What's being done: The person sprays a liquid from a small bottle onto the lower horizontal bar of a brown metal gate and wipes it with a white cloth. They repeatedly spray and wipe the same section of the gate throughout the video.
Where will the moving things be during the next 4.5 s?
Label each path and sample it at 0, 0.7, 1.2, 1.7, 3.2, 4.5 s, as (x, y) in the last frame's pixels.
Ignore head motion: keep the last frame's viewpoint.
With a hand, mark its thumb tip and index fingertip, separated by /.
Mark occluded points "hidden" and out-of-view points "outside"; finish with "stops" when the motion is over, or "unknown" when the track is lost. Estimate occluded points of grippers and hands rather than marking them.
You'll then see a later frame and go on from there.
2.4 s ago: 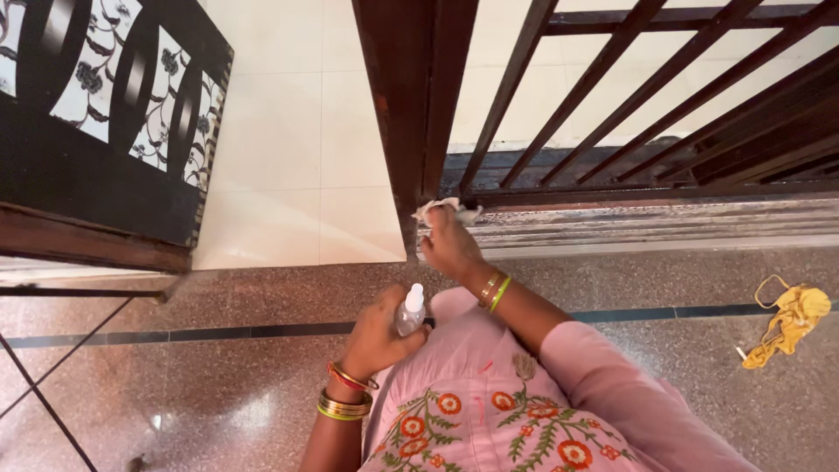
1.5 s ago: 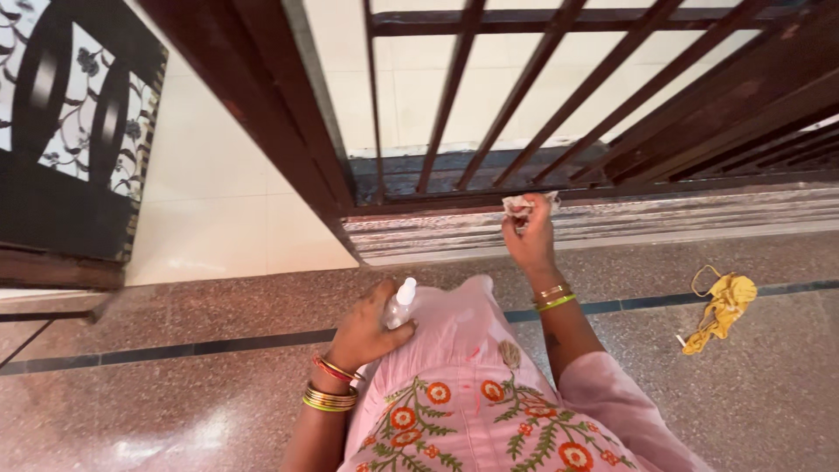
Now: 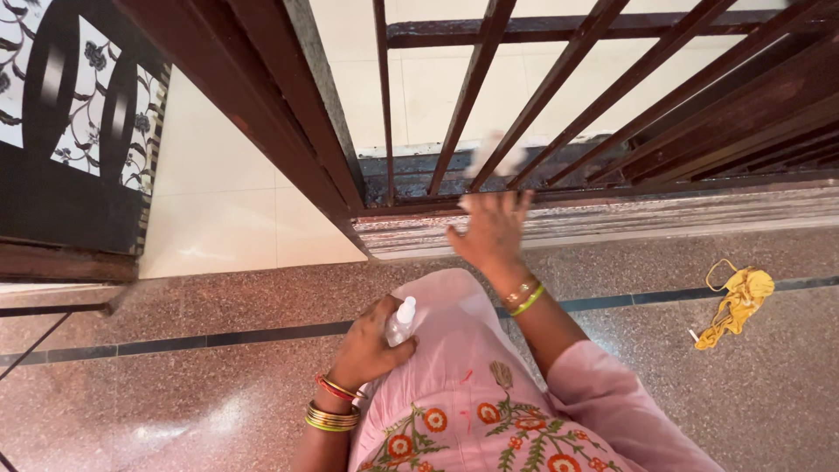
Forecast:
small clear spray bottle: (400, 324) (407, 319) (421, 278) (428, 209) (428, 174) (445, 175)
white cloth: (493, 168) (510, 182) (483, 173) (586, 167) (536, 159) hidden
left hand: (413, 342)/(403, 307) (418, 338)/(409, 301) (436, 296)/(424, 258) (453, 204)/(425, 185) (446, 172)/(418, 155) (458, 185)/(435, 155)
right hand: (449, 230)/(470, 199) (479, 227)/(499, 194) (446, 231)/(463, 195) (531, 212)/(567, 194) (493, 195)/(520, 156) (406, 253)/(420, 197)

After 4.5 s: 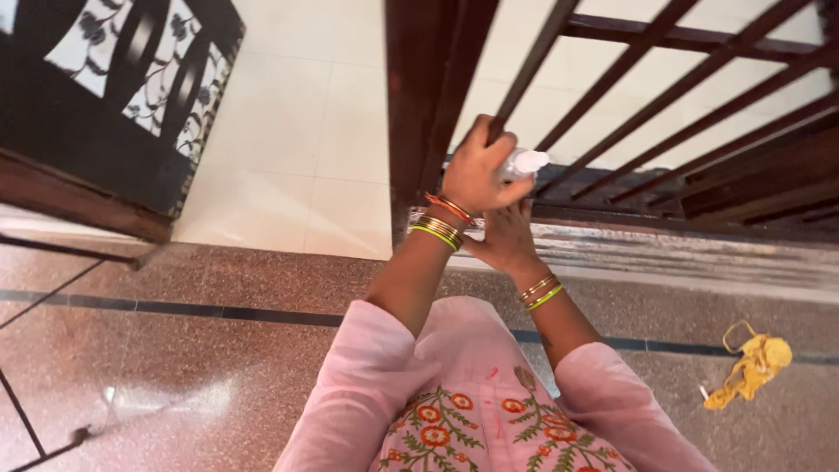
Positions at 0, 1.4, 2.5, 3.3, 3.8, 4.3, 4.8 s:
small clear spray bottle: (518, 165) (507, 234) (838, 133) (771, 146) (759, 152) stops
white cloth: hidden (475, 197) (568, 164) (452, 185) (458, 197) (418, 151) (416, 179)
left hand: (528, 177)/(513, 146) (511, 240)/(506, 195) (606, 231)/(591, 175) (496, 215)/(472, 173) (462, 217)/(475, 192) (434, 170)/(438, 151) (452, 188)/(429, 147)
right hand: (455, 240)/(478, 189) (492, 256)/(486, 219) (762, 139)/outside (717, 145)/(807, 106) (706, 147)/(790, 128) (710, 140)/(800, 127) (710, 140)/(790, 122)

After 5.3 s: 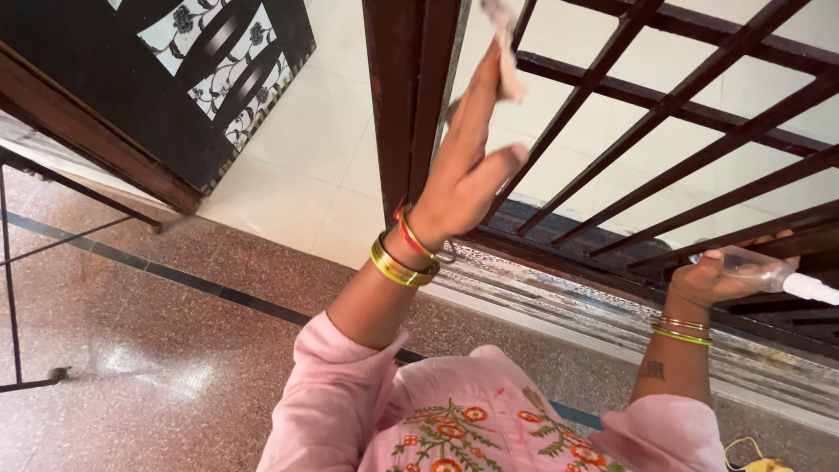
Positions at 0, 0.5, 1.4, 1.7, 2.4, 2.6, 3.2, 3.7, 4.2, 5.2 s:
white cloth: (503, 52) (453, 176) (478, 102) (484, 69) (443, 167) (437, 179) (450, 221) (498, 210) (624, 270) (614, 255)
left hand: (516, 154)/(490, 52) (447, 206)/(451, 173) (502, 161)/(520, 133) (488, 97)/(508, 66) (415, 219)/(424, 193) (418, 227)/(421, 207) (445, 246)/(450, 222) (524, 249)/(496, 222) (661, 334)/(647, 279) (644, 312)/(606, 290)
right hand: (717, 247)/(797, 253) (712, 252)/(797, 256) (720, 259)/(796, 267) (720, 255)/(795, 261) (716, 252)/(791, 257) (721, 251)/(791, 261) (725, 258)/(808, 271) (711, 261)/(797, 255) (710, 266)/(779, 241) (731, 266)/(798, 243)

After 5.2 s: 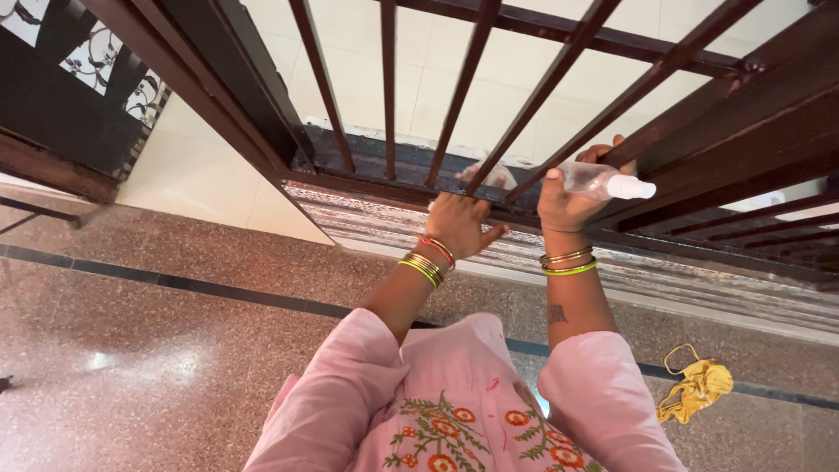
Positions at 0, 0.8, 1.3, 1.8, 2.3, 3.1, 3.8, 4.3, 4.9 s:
small clear spray bottle: (600, 182) (611, 182) (618, 182) (618, 185) (621, 184) (627, 181) stops
white cloth: (477, 180) (363, 147) (438, 166) (440, 244) (402, 158) (393, 189) (349, 144) (370, 188) (433, 154)
left hand: (505, 233)/(477, 217) (401, 176)/(364, 141) (473, 218)/(445, 188) (430, 245)/(432, 223) (392, 182)/(396, 155) (378, 202)/(389, 178) (353, 175)/(358, 146) (367, 199)/(366, 178) (435, 186)/(442, 148)
right hand: (553, 169)/(619, 139) (564, 169)/(631, 139) (570, 167)/(638, 138) (568, 169)/(640, 139) (570, 168)/(645, 140) (575, 169)/(646, 138) stops

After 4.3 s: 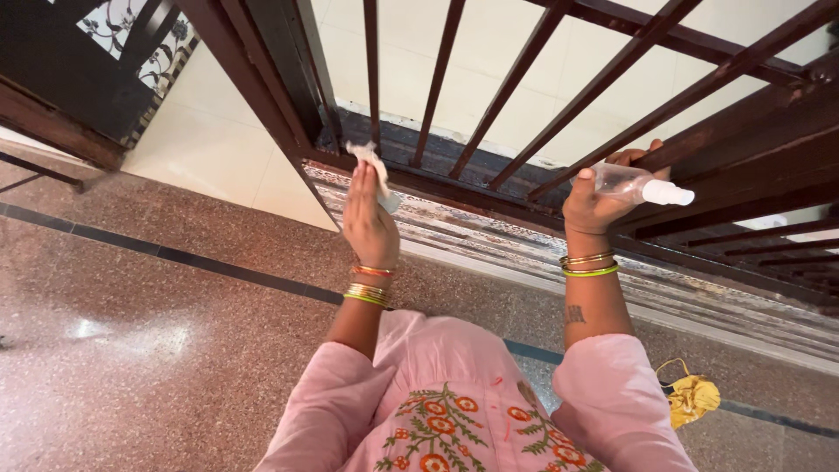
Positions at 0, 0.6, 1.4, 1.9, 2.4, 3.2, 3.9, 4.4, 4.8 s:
white cloth: (375, 176) (440, 145) (489, 161) (502, 207) (543, 170) (533, 201) (538, 211) (434, 153) (364, 127)
left hand: (371, 187)/(372, 166) (440, 178)/(450, 140) (484, 188)/(490, 157) (479, 221)/(495, 195) (525, 194)/(540, 161) (557, 215)/(560, 189) (530, 225)/(543, 205) (456, 207)/(434, 177) (398, 191)/(369, 141)
right hand: (587, 171)/(658, 146) (584, 171)/(660, 147) (583, 167)/(656, 142) (587, 165)/(657, 138) (587, 164)/(658, 139) (580, 166)/(650, 138) (584, 164)/(657, 138) (590, 166)/(677, 153) (589, 165)/(675, 148)

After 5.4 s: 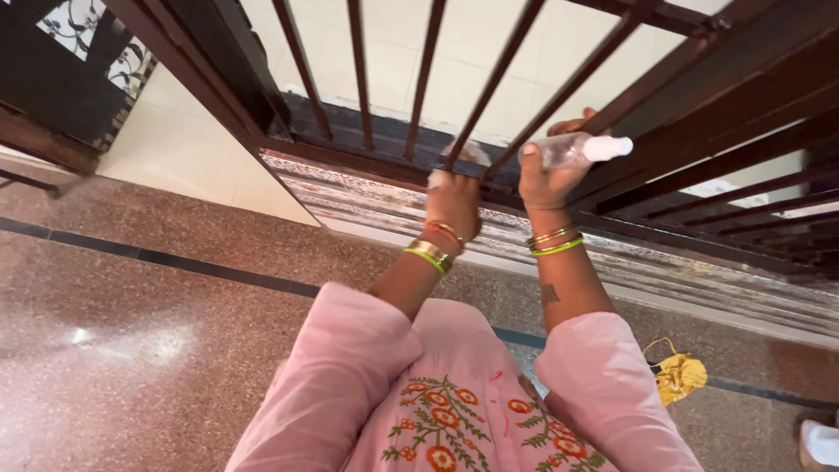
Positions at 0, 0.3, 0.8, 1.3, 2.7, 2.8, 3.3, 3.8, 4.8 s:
small clear spray bottle: (578, 149) (572, 147) (558, 148) (550, 152) (573, 146) (573, 145) (578, 152) (576, 155) (588, 159)
white cloth: (459, 161) (480, 179) (511, 206) hidden (411, 205) (406, 188) (432, 174) (480, 155) (433, 139)
left hand: (475, 209)/(468, 168) (505, 207)/(504, 187) (519, 234)/(528, 209) (547, 216)/(542, 201) (396, 193)/(388, 178) (394, 185)/(385, 166) (436, 190)/(437, 174) (485, 193)/(485, 167) (465, 190)/(449, 135)
right hand: (530, 145)/(588, 111) (527, 147)/(582, 111) (516, 150)/(568, 112) (516, 151)/(570, 113) (535, 142)/(593, 112) (537, 142)/(595, 112) (537, 145)/(600, 115) (535, 148)/(597, 118) (540, 149)/(605, 124)

